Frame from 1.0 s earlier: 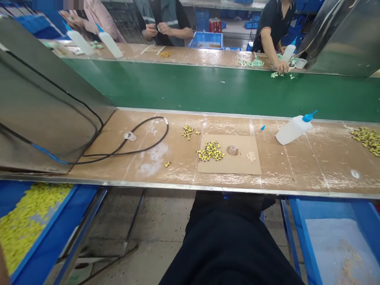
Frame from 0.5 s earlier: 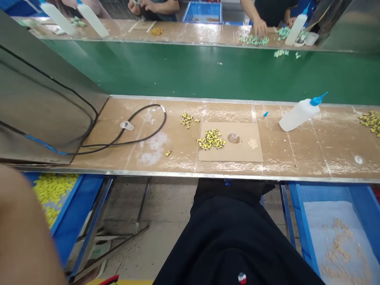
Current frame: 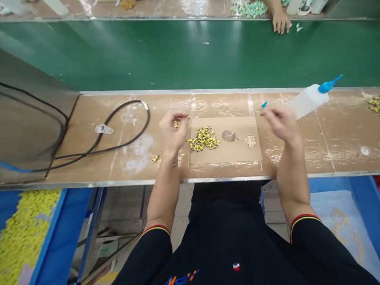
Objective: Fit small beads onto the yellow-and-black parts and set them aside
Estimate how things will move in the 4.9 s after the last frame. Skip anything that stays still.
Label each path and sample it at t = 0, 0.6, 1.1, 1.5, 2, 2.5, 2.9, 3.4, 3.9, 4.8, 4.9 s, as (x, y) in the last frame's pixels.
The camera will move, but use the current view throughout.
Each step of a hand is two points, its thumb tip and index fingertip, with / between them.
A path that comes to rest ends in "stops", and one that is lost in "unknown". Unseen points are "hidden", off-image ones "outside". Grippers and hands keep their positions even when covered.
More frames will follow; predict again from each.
yellow-and-black part: hidden hidden hidden hidden hidden (189, 121) (197, 124) hidden hidden hidden hidden
small beige bead: hidden hidden hidden hidden hidden hidden hidden (242, 131) (232, 141) (229, 142) (227, 143)
left hand: (184, 119)/(186, 118) (194, 131)/(202, 132) (196, 134)/(201, 134) (196, 135)/(198, 132) (194, 132)/(194, 132) (189, 122)/(188, 119) (197, 122)/(196, 122) (223, 135)/(220, 134) (231, 141)/(232, 141) (230, 143)/(229, 146) (230, 143)/(227, 147)

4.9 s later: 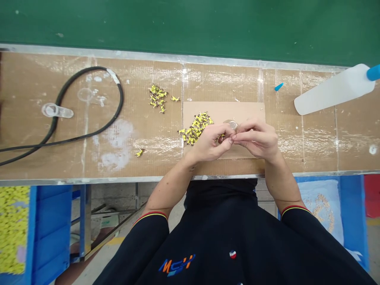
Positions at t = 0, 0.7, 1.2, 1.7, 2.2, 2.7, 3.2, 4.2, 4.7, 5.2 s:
yellow-and-black part: hidden hidden (207, 112) (211, 112) (217, 113) (228, 131) (225, 123) (233, 127) stops
small beige bead: (232, 139) (234, 136) (238, 125) (235, 126) (241, 124) (241, 128) (241, 124) (238, 127) hidden hidden
left hand: (235, 140)/(231, 144) (236, 138)/(231, 140) (205, 112)/(202, 113) (216, 115)/(208, 111) (223, 117)/(215, 109) (234, 127)/(225, 123) (224, 123)/(221, 123) (236, 131)/(234, 124) (237, 131)/(234, 127) (236, 132)/(236, 128)
right hand: (233, 143)/(231, 142) (236, 139)/(232, 139) (240, 126)/(238, 129) (237, 127)/(234, 128) (241, 126)/(240, 128) (240, 129)/(241, 130) (242, 124)/(241, 127) (239, 128)/(239, 129) (236, 130)/(235, 132) (236, 129)/(237, 133)

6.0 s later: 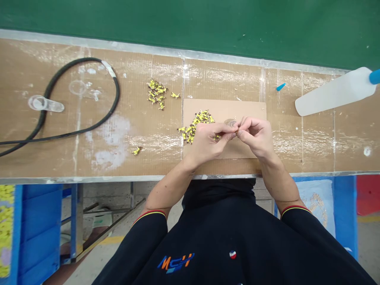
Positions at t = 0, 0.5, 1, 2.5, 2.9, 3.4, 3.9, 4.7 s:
yellow-and-black part: hidden hidden hidden hidden hidden (195, 109) (203, 115) hidden
left hand: (235, 134)/(239, 132) (234, 136)/(235, 131) (233, 133)/(231, 128) (199, 118)/(202, 119) (196, 123)/(204, 116) (192, 115)/(196, 107) (202, 118)/(197, 115) (223, 133)/(226, 129)
right hand: (234, 132)/(240, 137) (238, 137)/(239, 130) (236, 136)/(238, 135) (256, 133)/(255, 136) (263, 129)/(260, 131) (259, 128)/(259, 132) (264, 119)/(264, 121) (230, 138)/(225, 140)

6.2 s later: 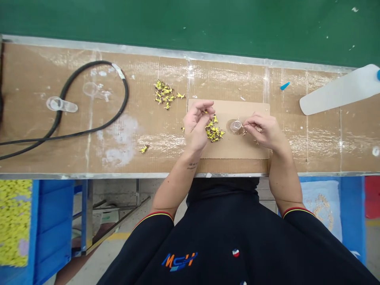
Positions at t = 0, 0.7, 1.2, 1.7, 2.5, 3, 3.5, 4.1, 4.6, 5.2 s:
yellow-and-black part: (206, 112) (214, 112) (214, 112) (219, 115) (242, 133) (241, 132) (241, 130) (240, 131) (241, 130) (240, 133)
left hand: (211, 114)/(210, 104) (221, 113)/(209, 101) (222, 117)/(213, 105) (228, 121)/(221, 110) (244, 134)/(241, 128) (245, 135)/(242, 128) (245, 135)/(241, 128) (244, 133)/(238, 126) (243, 133)/(238, 125) (241, 136)/(239, 126)
right hand: (245, 126)/(244, 130) (242, 127)/(241, 130) (242, 128)/(241, 131) (246, 126)/(248, 130) (244, 133)/(246, 135) (243, 132)/(245, 135) (243, 131)/(244, 135) (241, 131)/(243, 135) (241, 132)/(243, 136) (238, 135)/(243, 138)

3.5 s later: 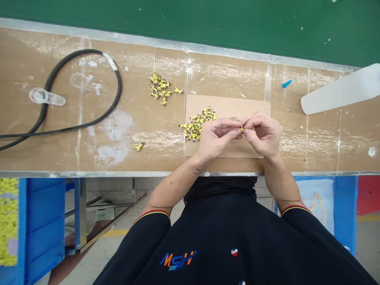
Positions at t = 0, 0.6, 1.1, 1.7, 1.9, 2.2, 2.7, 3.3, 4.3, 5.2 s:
yellow-and-black part: (242, 129) (241, 130) (241, 130) (240, 133) (240, 133) (239, 133) (241, 132) (243, 136) (153, 97) (151, 100)
left hand: (245, 134)/(242, 127) (245, 132)/(239, 125) (244, 132)/(238, 124) (241, 135)/(240, 125) (240, 135)/(240, 125) (239, 134)/(241, 125) (239, 135)/(242, 133) (241, 141)/(238, 138) (163, 99)/(159, 91) (193, 122)/(201, 118)
right hand: (243, 130)/(244, 134) (241, 130)/(243, 134) (241, 131)/(243, 135) (238, 134)/(243, 137) (238, 134)/(242, 137) (238, 134)/(242, 136) (248, 135)/(254, 132) (242, 143)/(248, 142) (270, 117)/(271, 119) (255, 135)/(254, 136)

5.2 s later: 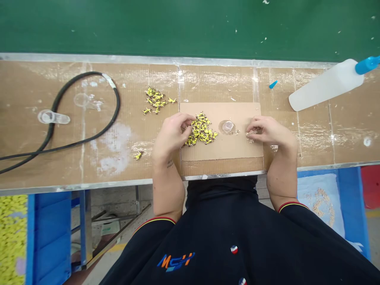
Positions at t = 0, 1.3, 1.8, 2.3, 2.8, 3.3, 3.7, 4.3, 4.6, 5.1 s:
left hand: (188, 128)/(196, 123) (189, 121)/(194, 115) stops
right hand: (249, 135)/(249, 136) (253, 133)/(256, 132) (254, 139)/(255, 138) (252, 145)/(257, 143) (256, 140)/(263, 137) (254, 129)/(259, 127) (245, 134)/(244, 133) (244, 135)/(243, 136) stops

